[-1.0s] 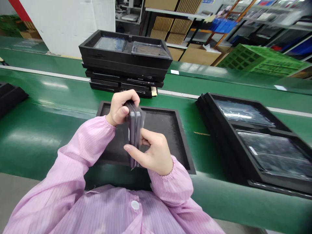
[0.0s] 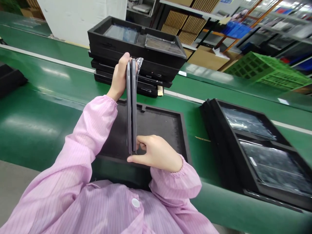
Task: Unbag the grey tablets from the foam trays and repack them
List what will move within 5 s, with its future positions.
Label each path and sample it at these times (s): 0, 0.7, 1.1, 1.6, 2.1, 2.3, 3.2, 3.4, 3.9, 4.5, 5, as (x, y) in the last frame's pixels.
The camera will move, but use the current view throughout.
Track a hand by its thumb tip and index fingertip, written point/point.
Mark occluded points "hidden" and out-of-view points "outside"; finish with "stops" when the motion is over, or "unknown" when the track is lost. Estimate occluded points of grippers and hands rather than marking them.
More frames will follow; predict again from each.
grey tablet: (134, 106) (148, 106) (155, 105) (157, 106) (158, 107) (156, 106) (158, 102) (161, 101) (162, 99) (159, 97) (148, 99)
grey tablet: (129, 106) (140, 107) (144, 107) (145, 109) (146, 110) (145, 110) (146, 105) (145, 104) (143, 101) (143, 99) (140, 101)
clear plastic bag: (137, 101) (152, 103) (158, 104) (160, 105) (161, 105) (160, 105) (161, 101) (163, 100) (165, 97) (161, 97) (151, 99)
left hand: (117, 45)/(135, 73) (146, 52)/(151, 75) (156, 56)/(153, 78) (159, 59)/(154, 80) (158, 61)/(154, 80) (157, 60)/(151, 79) (163, 59)/(150, 80) (164, 59)/(149, 79) (168, 63)/(148, 76) (161, 56)/(142, 73) (143, 50)/(149, 72)
right hand: (128, 159)/(140, 151) (140, 138)/(154, 145) (150, 135)/(155, 133) (153, 135)/(156, 137) (153, 133)/(158, 137) (151, 136)/(155, 134) (160, 135)/(155, 132) (161, 132)/(158, 132) (165, 130)/(162, 132) stops

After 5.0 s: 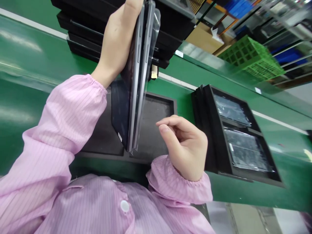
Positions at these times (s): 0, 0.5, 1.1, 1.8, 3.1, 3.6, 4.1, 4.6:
grey tablet: (141, 79) (141, 86) (146, 106) (157, 128) (146, 141) (103, 109) (122, 101) (124, 103)
grey tablet: (130, 82) (130, 87) (134, 105) (146, 125) (135, 137) (79, 108) (93, 94) (93, 90)
clear plastic bag: (146, 79) (147, 86) (153, 100) (162, 134) (154, 144) (106, 110) (121, 102) (122, 104)
right hand: (161, 125)/(156, 128) (154, 124)/(157, 109) (141, 117)/(143, 94) (164, 110)/(187, 49) (173, 100)/(158, 88) (131, 82)/(115, 93) (142, 99)/(143, 96) (132, 115)/(130, 119)

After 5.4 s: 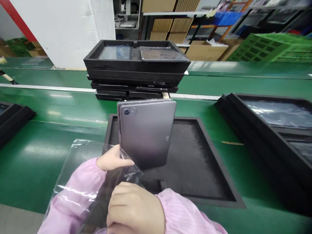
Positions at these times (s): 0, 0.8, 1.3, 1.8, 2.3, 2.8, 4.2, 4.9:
grey tablet: (146, 135) (146, 134) (147, 136) (150, 137) (149, 145) (146, 146) stops
grey tablet: (119, 130) (118, 127) (117, 128) (119, 131) (128, 120) stops
clear plastic bag: (90, 185) (89, 187) (97, 187) (96, 191) (118, 196) (133, 183) stops
left hand: (135, 164)/(137, 155) (136, 163)/(137, 152) (135, 165)/(135, 155) (135, 166)/(136, 157) (135, 168)/(136, 163) (135, 169)/(137, 163) (135, 168)/(139, 163) (135, 169)/(139, 161)
right hand: (102, 233)/(110, 225) (104, 233)/(111, 225) outside/(112, 228) (117, 209)/(119, 203) (138, 123)/(135, 115) (137, 125)/(132, 119) stops

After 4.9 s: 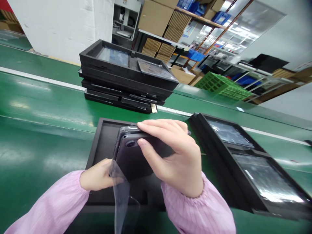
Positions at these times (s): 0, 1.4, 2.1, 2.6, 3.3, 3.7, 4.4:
grey tablet: (140, 156) (133, 142) (133, 141) (131, 140) (148, 147) (208, 162) (175, 164)
grey tablet: (127, 129) (124, 107) (131, 106) (107, 127) (107, 134) (119, 133) (120, 136)
clear plastic bag: (121, 195) (85, 169) (79, 182) (131, 143) (147, 149) (208, 162) (175, 164)
clear plastic bag: hidden hidden hidden hidden (106, 134) (118, 135) (119, 138)
left hand: (124, 180)/(129, 170) (124, 173)/(123, 160) (125, 168)/(122, 158) (125, 169)/(125, 153) (119, 162)/(114, 150) (116, 158)/(111, 148) (115, 160)/(111, 148)
right hand: (142, 137)/(137, 130) (150, 183)/(152, 174) (107, 203)/(112, 197) (135, 177)/(161, 154) (168, 169)/(170, 168) (235, 180)/(243, 183) (163, 178)/(160, 165)

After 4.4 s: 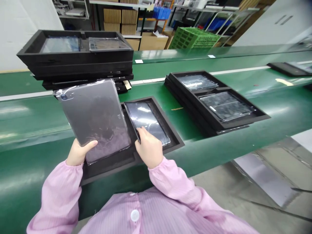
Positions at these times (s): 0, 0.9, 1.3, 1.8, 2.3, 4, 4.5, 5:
grey tablet: (97, 121) (111, 124) (113, 124) (110, 124) (109, 127) hidden (104, 130) (111, 126)
clear plastic bag: (97, 122) (88, 135) (77, 177) (85, 173) (81, 163) hidden (107, 154) (85, 164)
left hand: (97, 140)/(95, 134) (106, 145)/(106, 140) (107, 146)/(105, 145) (106, 144)/(106, 144) (106, 144)/(106, 139) unknown
right hand: (142, 138)/(138, 130) (101, 155)/(99, 161) (98, 187)/(103, 185) (101, 191)/(96, 185) (131, 88)/(128, 95) (125, 88)/(127, 86) (126, 86)/(128, 86) (125, 102)/(124, 105)

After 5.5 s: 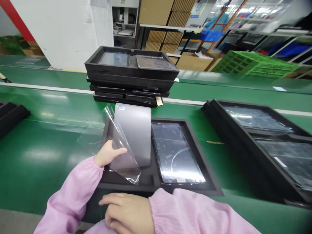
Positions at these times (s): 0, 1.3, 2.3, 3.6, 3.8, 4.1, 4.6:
clear plastic bag: (116, 146) (134, 138) stops
left hand: (127, 149)/(126, 145) (127, 154)/(127, 148) (127, 156)/(126, 152) (127, 155)/(126, 151) (127, 156)/(126, 151) (127, 155)/(126, 150) (127, 155)/(127, 149)
right hand: (111, 228)/(108, 227) (129, 121)/(130, 117) (129, 112)/(128, 114) (129, 111)/(128, 113) (130, 111)/(128, 113) (134, 116)/(127, 114) (138, 118)/(131, 111)

